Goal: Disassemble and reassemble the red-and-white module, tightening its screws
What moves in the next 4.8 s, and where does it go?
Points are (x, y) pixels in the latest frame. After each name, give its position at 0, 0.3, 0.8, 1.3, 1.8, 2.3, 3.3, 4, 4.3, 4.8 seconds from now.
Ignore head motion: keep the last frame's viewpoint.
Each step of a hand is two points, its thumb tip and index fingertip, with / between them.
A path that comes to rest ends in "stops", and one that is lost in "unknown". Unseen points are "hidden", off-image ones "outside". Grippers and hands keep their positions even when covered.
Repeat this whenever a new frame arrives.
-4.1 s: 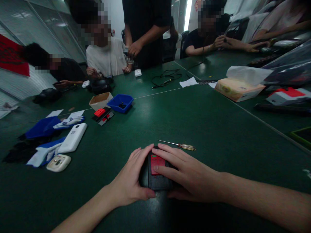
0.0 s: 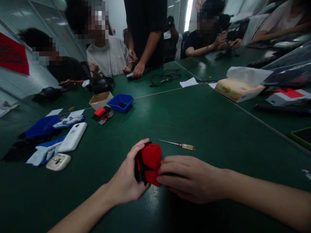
red and black module: (149, 164) (147, 161) (148, 169) (148, 168) (146, 168) (139, 164) (148, 165) (153, 156) (154, 158) (155, 165)
left hand: (151, 178)/(144, 145) (147, 170)/(143, 147) (154, 185)/(135, 147) (153, 191)/(143, 144) (150, 179)/(144, 147) (137, 168)/(146, 147) (155, 180)/(147, 151) (152, 166)/(144, 147) (152, 167)/(144, 147) (154, 169)/(147, 148)
right hand: (173, 188)/(160, 182) (174, 189)/(159, 184) (170, 192)/(157, 192) (172, 189)/(152, 190) (172, 192)/(154, 191) (175, 183)/(155, 176) (162, 188)/(155, 161) (168, 169)/(164, 150) (170, 170)/(166, 148) (177, 179)/(168, 171)

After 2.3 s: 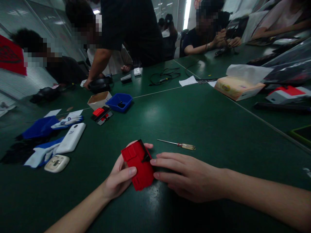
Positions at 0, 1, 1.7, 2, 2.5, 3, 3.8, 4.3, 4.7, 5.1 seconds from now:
red and black module: (138, 165) (147, 166) (153, 157) (154, 158) (154, 166) (148, 171) (128, 148) (136, 152) (142, 152) (142, 152)
small black bracket: hidden hidden hidden hidden hidden hidden hidden (151, 176) (158, 181) (157, 184)
left hand: (136, 170)/(145, 147) (154, 181)/(146, 151) (151, 167)/(143, 147) (151, 168)/(144, 147) (154, 170)/(147, 149) (154, 177)/(148, 150) (138, 149)/(127, 137) (143, 155)/(137, 141) (147, 158)/(143, 142) (146, 159)/(142, 140)
right hand: (175, 183)/(155, 177) (162, 189)/(155, 162) (168, 169)/(164, 150) (170, 170)/(165, 149) (177, 180)/(167, 172) (173, 196)/(156, 196) (159, 189)/(142, 167) (163, 179)/(151, 176) (165, 180)/(154, 178) (163, 187)/(157, 180)

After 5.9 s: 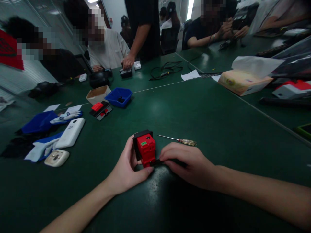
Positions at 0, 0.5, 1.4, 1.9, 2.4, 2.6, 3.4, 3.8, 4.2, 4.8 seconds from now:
red and black module: (145, 148) (149, 151) (150, 150) (149, 150) (148, 152) (149, 156) (149, 159) (143, 155) (134, 148) (134, 150)
small black bracket: (156, 162) (153, 166) (153, 165) (152, 163) (152, 163) (153, 165) (152, 169) (145, 162) (134, 150) (136, 153)
screwdriver with clear yellowish handle: (180, 140) (180, 140) (180, 140) (180, 140) (180, 140) (180, 140) (180, 140) (180, 140) (176, 140) (172, 161)
left hand: (154, 168)/(144, 136) (157, 170)/(146, 138) (157, 168)/(147, 138) (156, 166)/(146, 138) (155, 165)/(147, 139) (156, 165)/(150, 141) (160, 171)/(151, 145) (153, 162)/(144, 143) (139, 148)/(136, 136) (143, 151)/(135, 138)
right hand: (167, 162)/(160, 164) (164, 166)/(158, 168) (162, 166)/(158, 168) (163, 161)/(160, 161) (162, 165)/(158, 165) (162, 167)/(159, 167) (164, 173)/(159, 172) (169, 163)/(162, 156) (181, 145)/(176, 142) (202, 198)/(180, 189)

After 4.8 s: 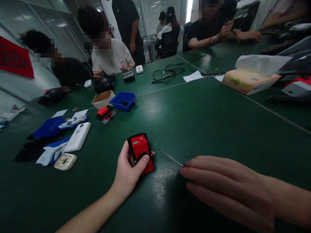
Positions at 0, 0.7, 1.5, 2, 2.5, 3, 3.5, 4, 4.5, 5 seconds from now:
red and black module: (141, 153) (144, 154) (144, 155) (145, 155) (146, 155) (147, 156) (145, 154) stops
small black bracket: (142, 155) (146, 160) (147, 160) (148, 163) (149, 163) (150, 164) (148, 162) (148, 161) (147, 159) (147, 159)
screwdriver with clear yellowish handle: (180, 164) (185, 181) (188, 179) (187, 184) (191, 186) (192, 186) (191, 183) (191, 183) (188, 180) (187, 180)
left hand: (149, 154)/(140, 140) (155, 159)/(144, 143) (155, 160)/(145, 142) (156, 162)/(146, 143) (156, 162)/(146, 144) (156, 164)/(146, 145) (155, 161)/(145, 144) stops
right hand: (214, 202)/(189, 193) (212, 215)/(194, 213) (210, 200)/(190, 193) (197, 209)/(192, 212) (199, 208)/(192, 211) (204, 205)/(196, 206) (199, 201)/(190, 201) (201, 202)/(191, 201) (201, 200)/(192, 198) (199, 197)/(188, 195)

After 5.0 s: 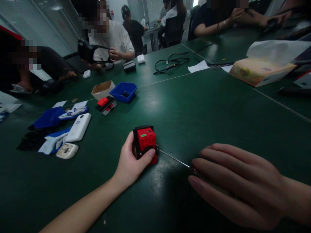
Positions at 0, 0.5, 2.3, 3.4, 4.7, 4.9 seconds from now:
red and black module: (145, 144) (146, 143) (146, 143) (151, 145) stops
small black bracket: (148, 149) (149, 148) (149, 149) (155, 154) stops
screwdriver with clear yellowish handle: (191, 168) (191, 167) (192, 171) (186, 184) (186, 190) (183, 186)
left hand: (157, 149)/(147, 133) (156, 147)/(147, 133) (157, 148)/(147, 133) (161, 154)/(151, 134) stops
right hand: (201, 185)/(191, 183) (205, 186)/(189, 176) (207, 188)/(195, 180) (200, 208)/(186, 198) (195, 200)/(191, 206) (195, 223)/(183, 194)

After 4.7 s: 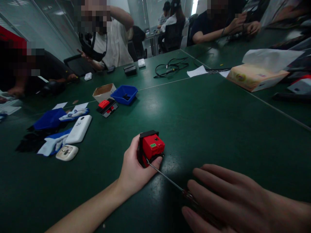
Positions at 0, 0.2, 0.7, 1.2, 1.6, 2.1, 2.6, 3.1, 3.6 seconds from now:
screwdriver with clear yellowish handle: (185, 192) (182, 188) (179, 188) (178, 186) (182, 186) (183, 185) (183, 185) (178, 207) (168, 214)
right hand: (193, 202)/(190, 208) (193, 225)/(182, 196) (195, 212)/(181, 194) (198, 222)/(182, 193) (198, 208)/(177, 192) (199, 209)/(180, 192) (199, 213)/(181, 196) (195, 217)/(176, 205) (178, 211)/(172, 208)

